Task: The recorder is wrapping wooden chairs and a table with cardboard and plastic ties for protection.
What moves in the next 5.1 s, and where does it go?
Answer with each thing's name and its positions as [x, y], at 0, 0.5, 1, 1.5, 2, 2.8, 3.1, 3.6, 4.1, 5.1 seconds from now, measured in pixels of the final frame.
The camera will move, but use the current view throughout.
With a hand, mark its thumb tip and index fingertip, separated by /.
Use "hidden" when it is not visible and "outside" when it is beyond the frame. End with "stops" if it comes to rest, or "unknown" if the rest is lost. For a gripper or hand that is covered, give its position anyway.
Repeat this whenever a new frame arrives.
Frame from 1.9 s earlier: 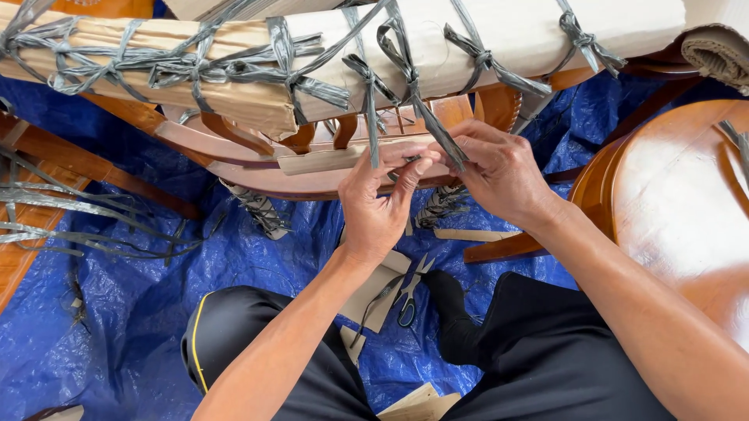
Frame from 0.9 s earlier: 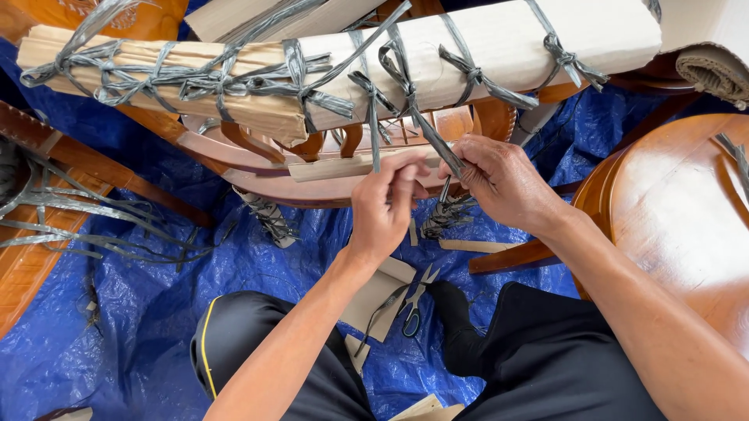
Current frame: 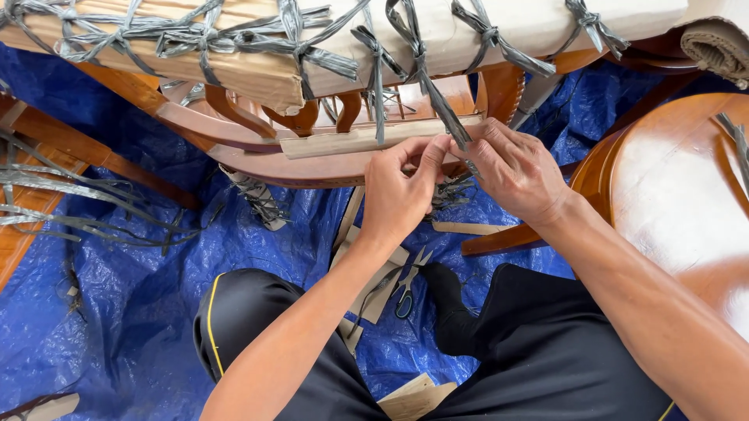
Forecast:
short gray plastic tie: [463, 161] [440, 142] [449, 147] [438, 140] [448, 141] [442, 141] [437, 158] [447, 159] [447, 152] [447, 139]
left hand: [449, 139]/[450, 148] [432, 148]/[439, 157] [445, 161]/[441, 156] [426, 154]/[421, 158] [437, 167]/[435, 166] [429, 149]/[430, 137] [433, 149]/[430, 147] [446, 151]/[444, 110] [442, 148]/[441, 109] [432, 129]/[434, 112]
right hand: [468, 149]/[458, 138] [474, 125]/[479, 117] [464, 136]/[459, 120] [448, 120]/[464, 124] [465, 131]/[454, 122] [455, 138]/[448, 132] [457, 139]/[449, 138] [456, 154]/[448, 140] [456, 158]/[462, 137] [463, 158]/[474, 153]

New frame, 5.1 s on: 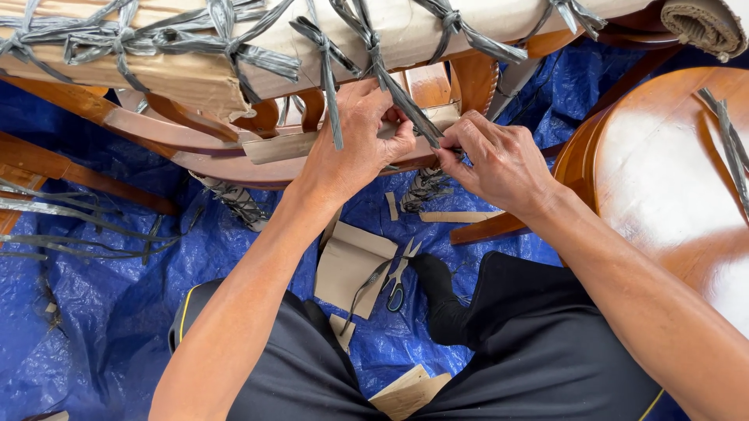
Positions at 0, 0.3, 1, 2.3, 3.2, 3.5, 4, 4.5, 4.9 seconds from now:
short gray plastic tie: [424, 132] [416, 133] [426, 150] [420, 126] stops
gray plastic tie: [364, 288] [364, 288] [380, 279] [354, 243] [388, 161] [360, 166] [388, 149] [393, 127] [380, 138]
left hand: [408, 123]/[409, 105] [411, 140]/[405, 109] [373, 306]/[370, 294] [400, 133]/[403, 106] [384, 132]/[395, 109] [369, 146]/[380, 124] [379, 138]/[384, 114] [383, 137]/[385, 109] [379, 138]/[380, 128]
right hand: [442, 151]/[454, 145] [433, 159]/[460, 143] [447, 162]/[465, 171] [401, 134]/[391, 139] [383, 154]/[370, 169] [406, 113]/[391, 134] [402, 63]/[385, 74] [387, 133]/[392, 118] [385, 143]/[385, 142]

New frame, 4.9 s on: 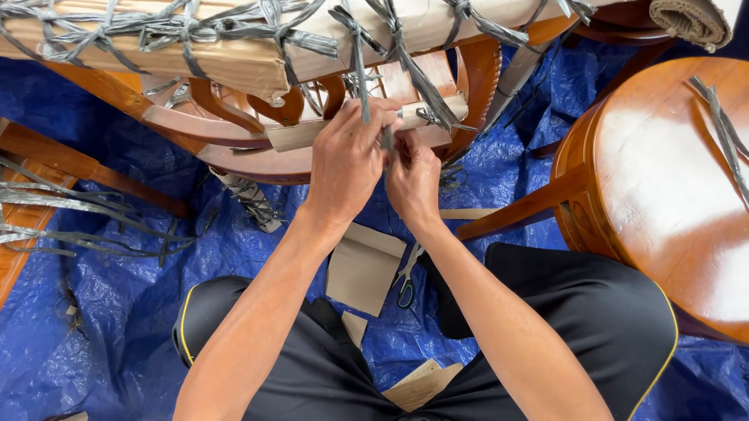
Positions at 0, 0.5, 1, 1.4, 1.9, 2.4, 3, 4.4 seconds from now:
gray plastic tie: [391, 131] [392, 133] [390, 125] [384, 143] [388, 125] [388, 127] [384, 111] [393, 109]
left hand: [390, 131]/[391, 121] [383, 157]/[394, 132] [384, 165]/[397, 147] [383, 171]/[399, 156] [397, 180]/[392, 170] [384, 174]/[383, 167] [392, 128]/[380, 108] [385, 122]/[390, 136]
right hand: [393, 139]/[393, 138] [408, 161]/[410, 158] [410, 141]/[412, 162] [394, 142]/[381, 125] [389, 96]/[396, 88] [408, 107]/[394, 107] [389, 141]/[389, 135] [414, 126]/[401, 114]

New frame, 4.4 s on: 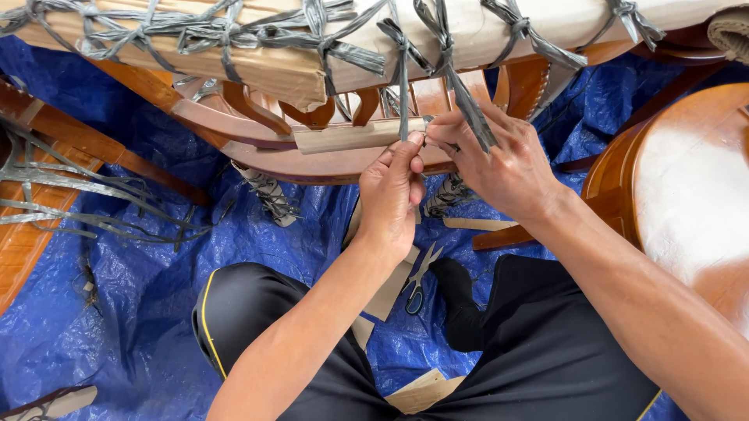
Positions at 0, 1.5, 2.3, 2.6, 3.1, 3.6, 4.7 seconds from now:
gray plastic tie: [427, 126] [429, 130] [424, 132] [428, 125] [421, 142] [429, 127] [428, 133]
left hand: [416, 139]/[420, 154] [418, 163]/[414, 172] [422, 140]/[420, 136] [417, 144]/[409, 124] [419, 147]/[417, 111] [427, 144]/[409, 123] [416, 146]/[412, 137]
right hand: [447, 146]/[437, 134] [439, 136]/[445, 126] [433, 153]/[423, 138] [431, 137]/[425, 130] [436, 135]/[427, 128] [442, 148]/[440, 138] [448, 156]/[449, 144]

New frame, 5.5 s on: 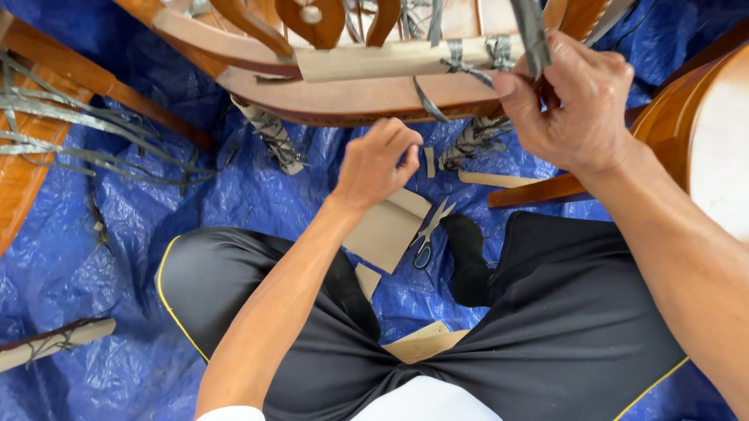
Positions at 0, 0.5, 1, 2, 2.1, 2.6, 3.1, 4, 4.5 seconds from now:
gray plastic tie: [458, 63] [457, 60] [447, 66] [448, 46] stops
dark gray plastic tie: hidden hidden hidden outside outside outside [652, 89] [396, 146] [411, 162]
square cardboard piece: [387, 229] [381, 211] [375, 173] [362, 190] [362, 188] [366, 187] [364, 208] stops
left hand: [411, 146]/[413, 140] [412, 262]/[411, 247] [377, 200]/[385, 171] [341, 203]/[327, 189] [348, 200]/[334, 186] [354, 197]/[346, 181] [394, 138]/[399, 124] [390, 70]/[408, 14] [425, 29]/outside
right hand: [496, 71]/[529, 83] [512, 84]/[534, 94] [507, 93]/[541, 105] outside outside outside [603, 107]/[602, 108] [424, 47]/[417, 70] [432, 47]/[426, 78]

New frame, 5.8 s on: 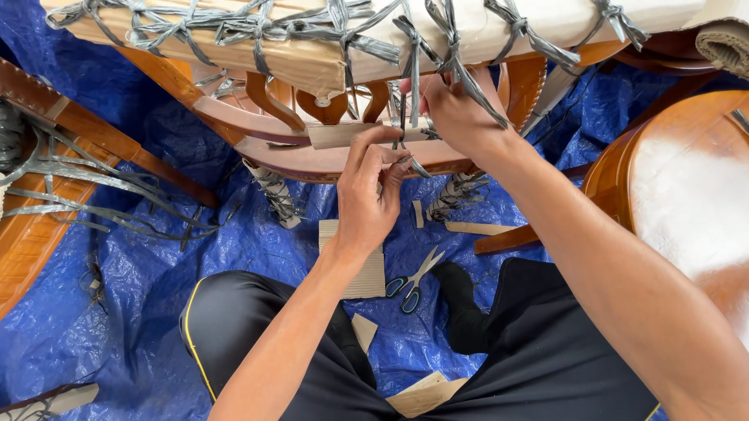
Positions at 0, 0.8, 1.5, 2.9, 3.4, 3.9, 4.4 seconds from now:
dark gray plastic tie: [401, 131] [386, 122] [402, 133] [389, 127] [396, 125] [396, 124] [390, 150]
left hand: [406, 157]/[400, 161] [392, 161]/[396, 143] [402, 161]/[399, 124] [395, 175]/[398, 171] [395, 172]/[395, 174] [400, 162]/[393, 166] [400, 169]/[401, 140]
right hand: [428, 79]/[411, 96] [427, 111]/[429, 112] [388, 151]/[400, 148] [422, 113]/[405, 100] [417, 86]/[424, 89] [406, 174]/[388, 151] [405, 163]/[394, 157]

